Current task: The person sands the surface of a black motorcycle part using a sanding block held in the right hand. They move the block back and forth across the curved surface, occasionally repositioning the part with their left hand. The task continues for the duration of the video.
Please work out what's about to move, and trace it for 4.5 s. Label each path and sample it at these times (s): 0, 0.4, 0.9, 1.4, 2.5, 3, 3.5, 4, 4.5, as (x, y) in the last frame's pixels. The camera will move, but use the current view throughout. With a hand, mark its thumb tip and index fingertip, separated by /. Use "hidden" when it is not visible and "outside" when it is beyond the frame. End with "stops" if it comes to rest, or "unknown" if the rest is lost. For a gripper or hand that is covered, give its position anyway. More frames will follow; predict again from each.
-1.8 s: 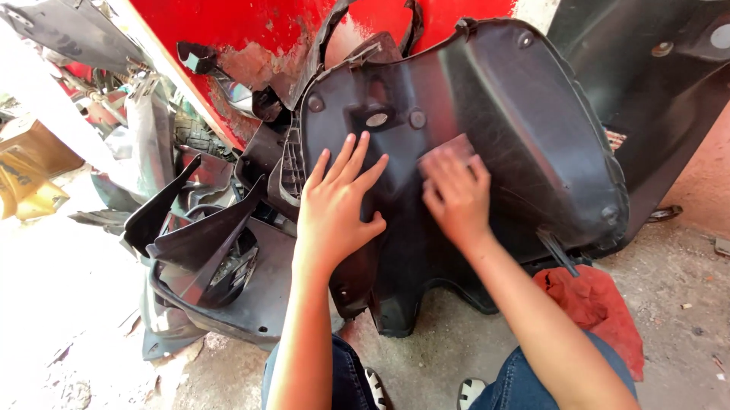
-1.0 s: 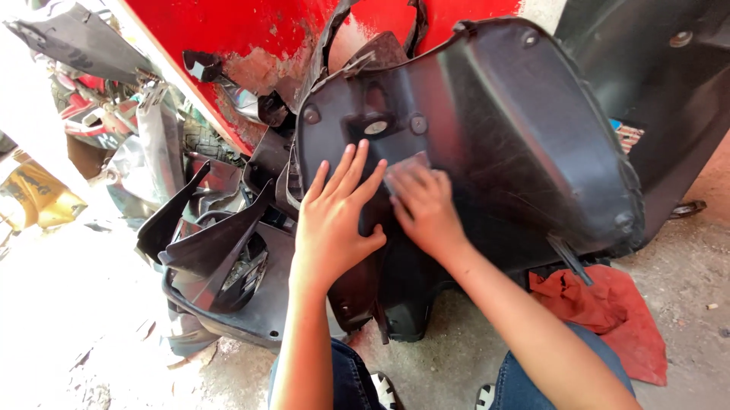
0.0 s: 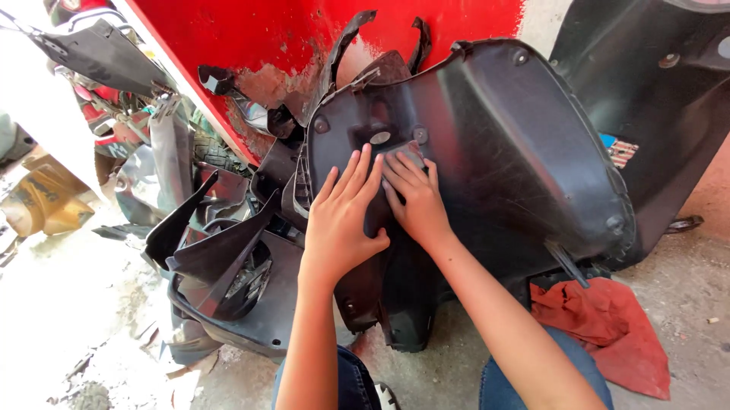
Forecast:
small folded sandpaper piece: (405, 158) (411, 175) (449, 165) (436, 172) (408, 201) (398, 207) (425, 188) (407, 207) (433, 191)
right hand: (387, 188)/(383, 166) (401, 201)/(397, 183) (437, 192)/(431, 176) (423, 195)/(422, 176) (411, 223)/(396, 203) (408, 232)/(397, 200) (424, 212)/(415, 183) (407, 228)/(399, 202) (429, 215)/(421, 186)

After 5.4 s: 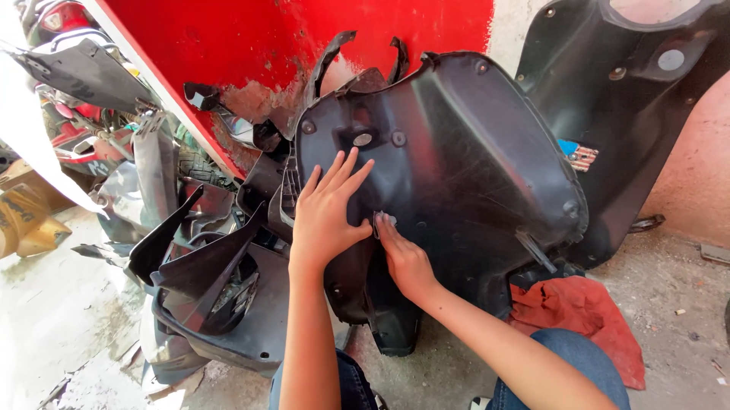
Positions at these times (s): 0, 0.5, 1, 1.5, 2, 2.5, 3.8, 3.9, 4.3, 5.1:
small folded sandpaper piece: (384, 222) (397, 204) (404, 198) (434, 182) (475, 159) (461, 166) (498, 162) (475, 188) (485, 178) (518, 155)
left hand: (365, 224)/(372, 159) (363, 224)/(368, 161) (364, 224)/(369, 161) (364, 223)/(365, 159) (365, 223)/(368, 159) (365, 223)/(365, 159) (366, 223)/(368, 161) (363, 222)/(364, 160) (363, 216)/(364, 155) (333, 222)/(305, 170)
right hand: (391, 244)/(380, 216) (402, 229)/(389, 205) (396, 219)/(396, 204) (426, 210)/(419, 194) (458, 183)/(451, 166) (452, 187)/(452, 168) (475, 182)/(477, 165) (467, 198)/(467, 183) (477, 199)/(475, 180) (499, 166)/(527, 142)

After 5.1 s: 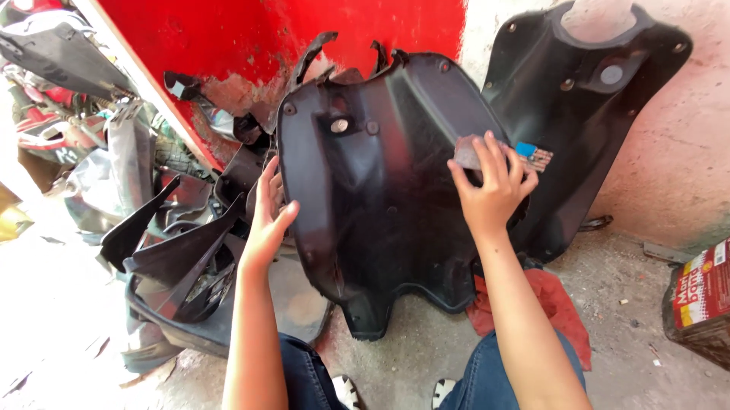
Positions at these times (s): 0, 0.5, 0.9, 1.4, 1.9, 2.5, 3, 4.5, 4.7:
black plastic motorcycle leg shield panel: (391, 189) (388, 185) (378, 181) (367, 198) (369, 224) (366, 226) (362, 226) (341, 201) (341, 201)
small folded sandpaper piece: (470, 153) (522, 149) (501, 181) (495, 180) (481, 191) (472, 193) (484, 194) (358, 250) (358, 259)
left hand: (299, 205)/(276, 156) (324, 253)/(318, 228) (313, 226)/(304, 213) (289, 221)/(276, 219) (290, 222)/(275, 218) (285, 223)/(268, 220) (290, 226)/(256, 202) (342, 243)/(342, 226) (353, 258)/(350, 249)
right hand: (454, 162)/(478, 142) (517, 141)/(530, 140) (504, 177)/(497, 175) (496, 176)/(489, 168) (483, 189)/(476, 187) (474, 191)/(465, 189) (487, 190)/(479, 193) (373, 257)/(379, 259) (372, 264)/(376, 263)

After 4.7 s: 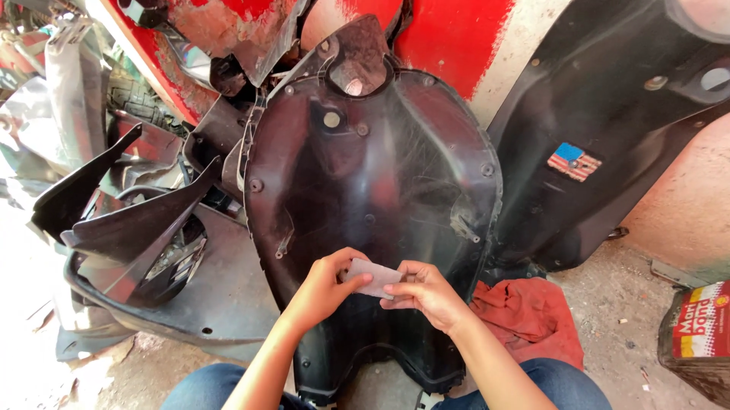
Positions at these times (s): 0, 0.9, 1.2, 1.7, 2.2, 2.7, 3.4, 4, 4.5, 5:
black plastic motorcycle leg shield panel: (372, 223) (372, 223) (372, 223) (372, 223) (372, 223) (372, 223) (372, 223) (369, 200) (371, 216) (388, 222)
small folded sandpaper piece: (374, 278) (378, 265) (374, 270) (390, 260) (394, 260) (380, 251) (355, 175) (299, 164) (327, 171) (307, 164)
left hand: (369, 278)/(366, 265) (374, 265)/(373, 261) (370, 262)/(369, 260) (378, 262)/(380, 254) (383, 276)/(383, 255) (363, 265)/(353, 235) (320, 243)/(324, 237) (302, 254)/(314, 226) (303, 246)/(299, 195) (306, 256)/(299, 189)
right hand: (389, 284)/(394, 283) (382, 278)/(383, 277) (375, 282)/(377, 279) (391, 258)/(387, 252) (405, 249)/(401, 251) (388, 254)/(390, 254) (357, 182)/(365, 168) (302, 177)/(301, 156) (322, 179)/(328, 163) (308, 181)/(306, 161)

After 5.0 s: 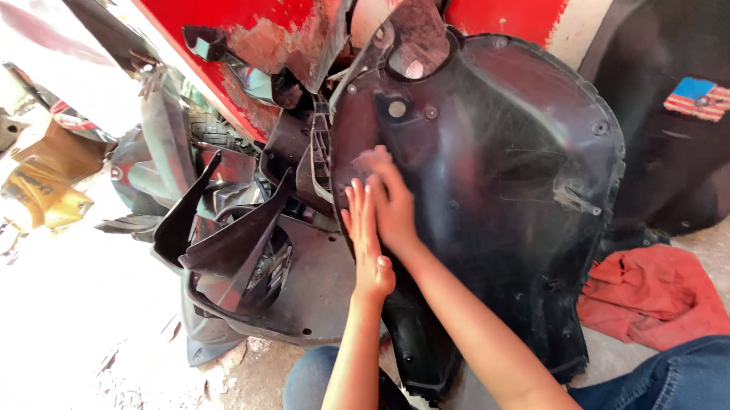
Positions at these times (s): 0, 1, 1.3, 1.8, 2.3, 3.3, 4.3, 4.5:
small folded sandpaper piece: (368, 162) (395, 171) (403, 180) (385, 186) (406, 179) (389, 194) (394, 211) (396, 212)
right hand: (373, 179)/(367, 159) (391, 182)/(389, 163) (399, 193)/(403, 172) (376, 208)/(378, 184) (397, 191)/(404, 171) (378, 211)/(386, 189) (395, 231)/(397, 202) (393, 237)/(394, 207)

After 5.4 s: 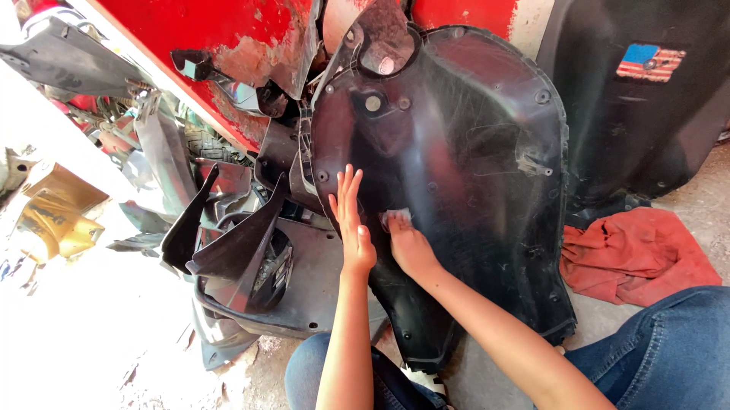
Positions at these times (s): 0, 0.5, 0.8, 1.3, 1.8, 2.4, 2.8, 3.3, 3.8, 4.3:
small folded sandpaper piece: (396, 220) (378, 233) (388, 232) (388, 246) (421, 256) (400, 270) (405, 275) (434, 283) (407, 299) (431, 284)
right hand: (397, 232)/(394, 213) (379, 252)/(373, 228) (391, 251)/(383, 230) (393, 269)/(384, 243) (422, 273)/(419, 249) (408, 293)/(399, 267) (410, 296)/(403, 271) (433, 300)/(434, 277) (414, 312)/(405, 293) (435, 300)/(431, 277)

